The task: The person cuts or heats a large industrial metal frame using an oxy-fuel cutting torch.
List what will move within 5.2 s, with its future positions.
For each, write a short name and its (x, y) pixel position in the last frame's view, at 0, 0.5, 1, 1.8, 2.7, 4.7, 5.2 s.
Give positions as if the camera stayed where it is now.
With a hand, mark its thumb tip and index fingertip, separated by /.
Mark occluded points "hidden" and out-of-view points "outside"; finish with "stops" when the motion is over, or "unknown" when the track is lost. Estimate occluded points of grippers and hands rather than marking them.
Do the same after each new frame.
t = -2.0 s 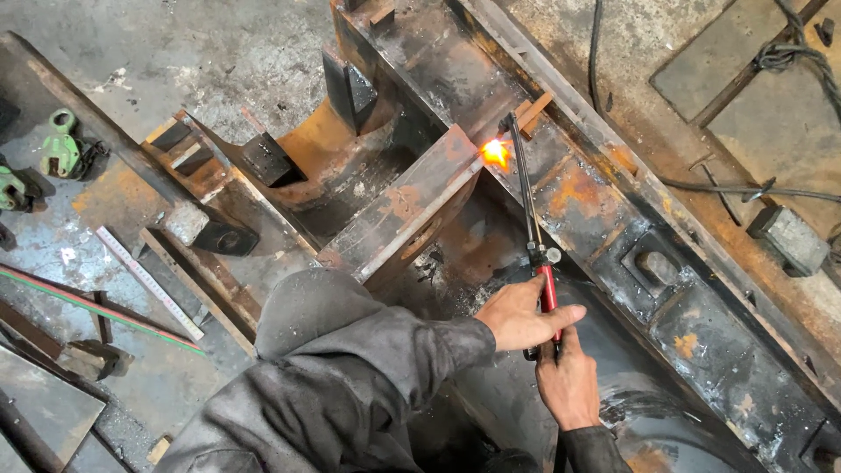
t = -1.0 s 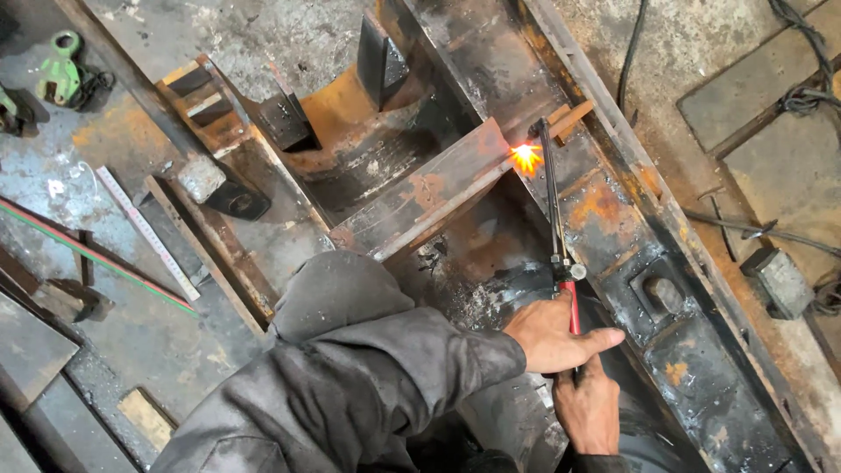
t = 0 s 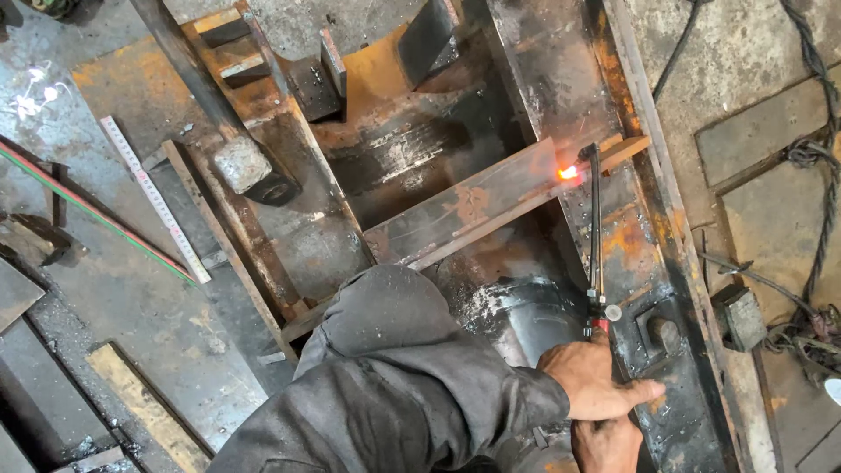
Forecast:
left hand: (657, 394)/(586, 343) (654, 388)/(588, 334) (653, 390)/(582, 326) (655, 390)/(593, 351) (653, 393)/(590, 359) unknown

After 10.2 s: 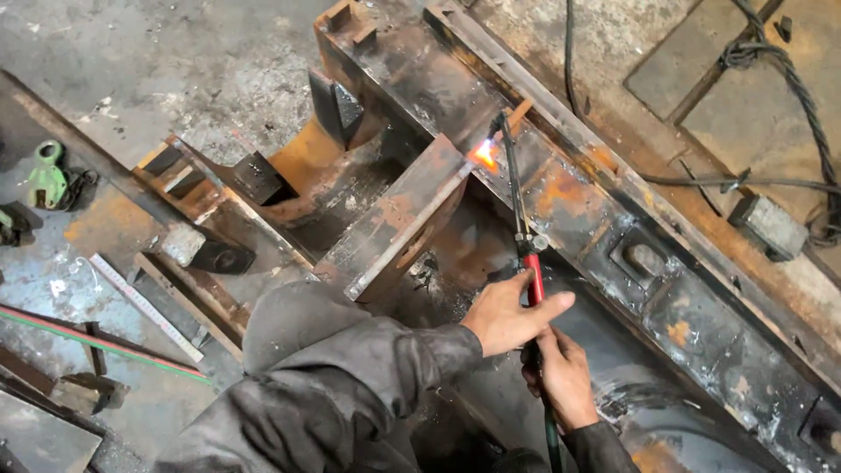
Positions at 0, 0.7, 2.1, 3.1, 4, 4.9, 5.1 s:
left hand: (568, 303)/(535, 285) (566, 310)/(532, 287) (557, 309)/(520, 279) (558, 322)/(521, 286) stops

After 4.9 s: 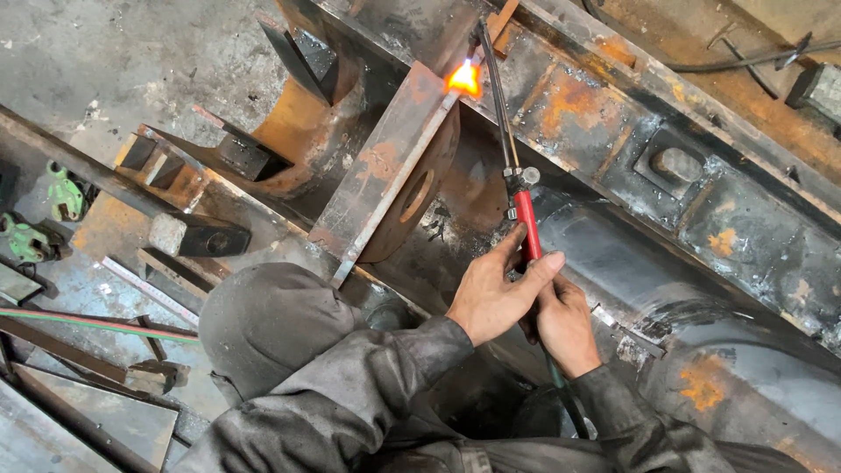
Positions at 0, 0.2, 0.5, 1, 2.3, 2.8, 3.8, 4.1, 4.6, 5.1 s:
right hand: (538, 265)/(518, 279) (537, 265)/(517, 281) (537, 266)/(519, 284) (538, 265)/(520, 279) (535, 257)/(519, 287) (537, 260)/(521, 281) (533, 263)/(516, 287) (533, 262)/(516, 282) (533, 262)/(522, 262) (541, 259)/(532, 249)

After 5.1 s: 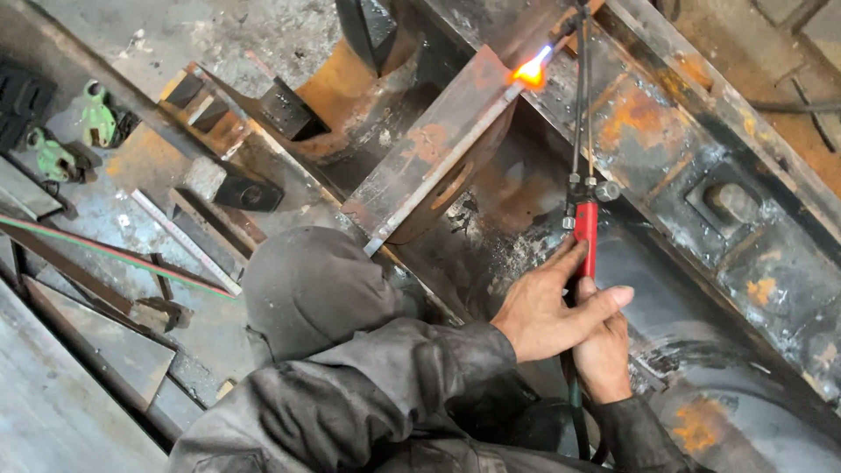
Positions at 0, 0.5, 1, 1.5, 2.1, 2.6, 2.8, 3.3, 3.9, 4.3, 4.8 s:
right hand: (589, 281)/(577, 268) (587, 278)/(577, 266) (587, 277)/(574, 270) (583, 274)/(568, 271) (582, 274)/(556, 285) (584, 277)/(563, 276) (585, 278)/(565, 275) (583, 287)/(559, 295) (574, 292)/(549, 310) (581, 292)/(558, 294) (577, 292)/(562, 295)

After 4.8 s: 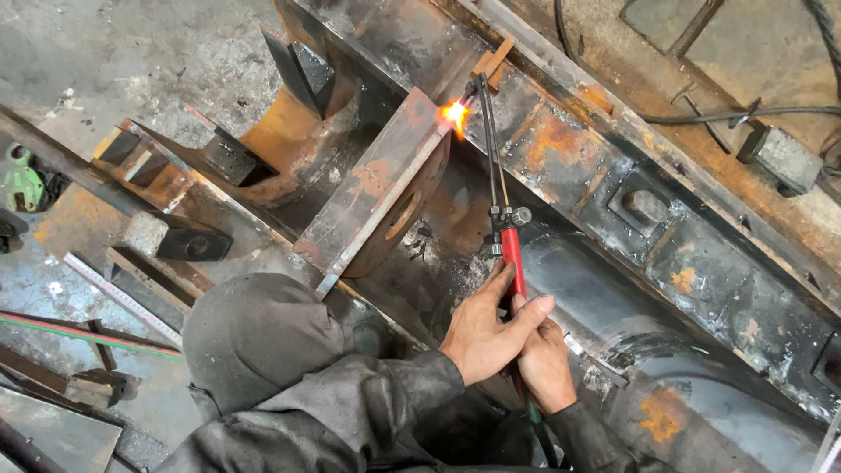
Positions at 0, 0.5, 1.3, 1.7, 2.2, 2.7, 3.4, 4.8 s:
right hand: (521, 302)/(510, 307) (516, 298)/(499, 320) (517, 297)/(501, 323) (517, 296)/(500, 320) (516, 296)/(498, 318) (515, 294)/(498, 315) (517, 294)/(500, 318) (516, 293)/(500, 323)

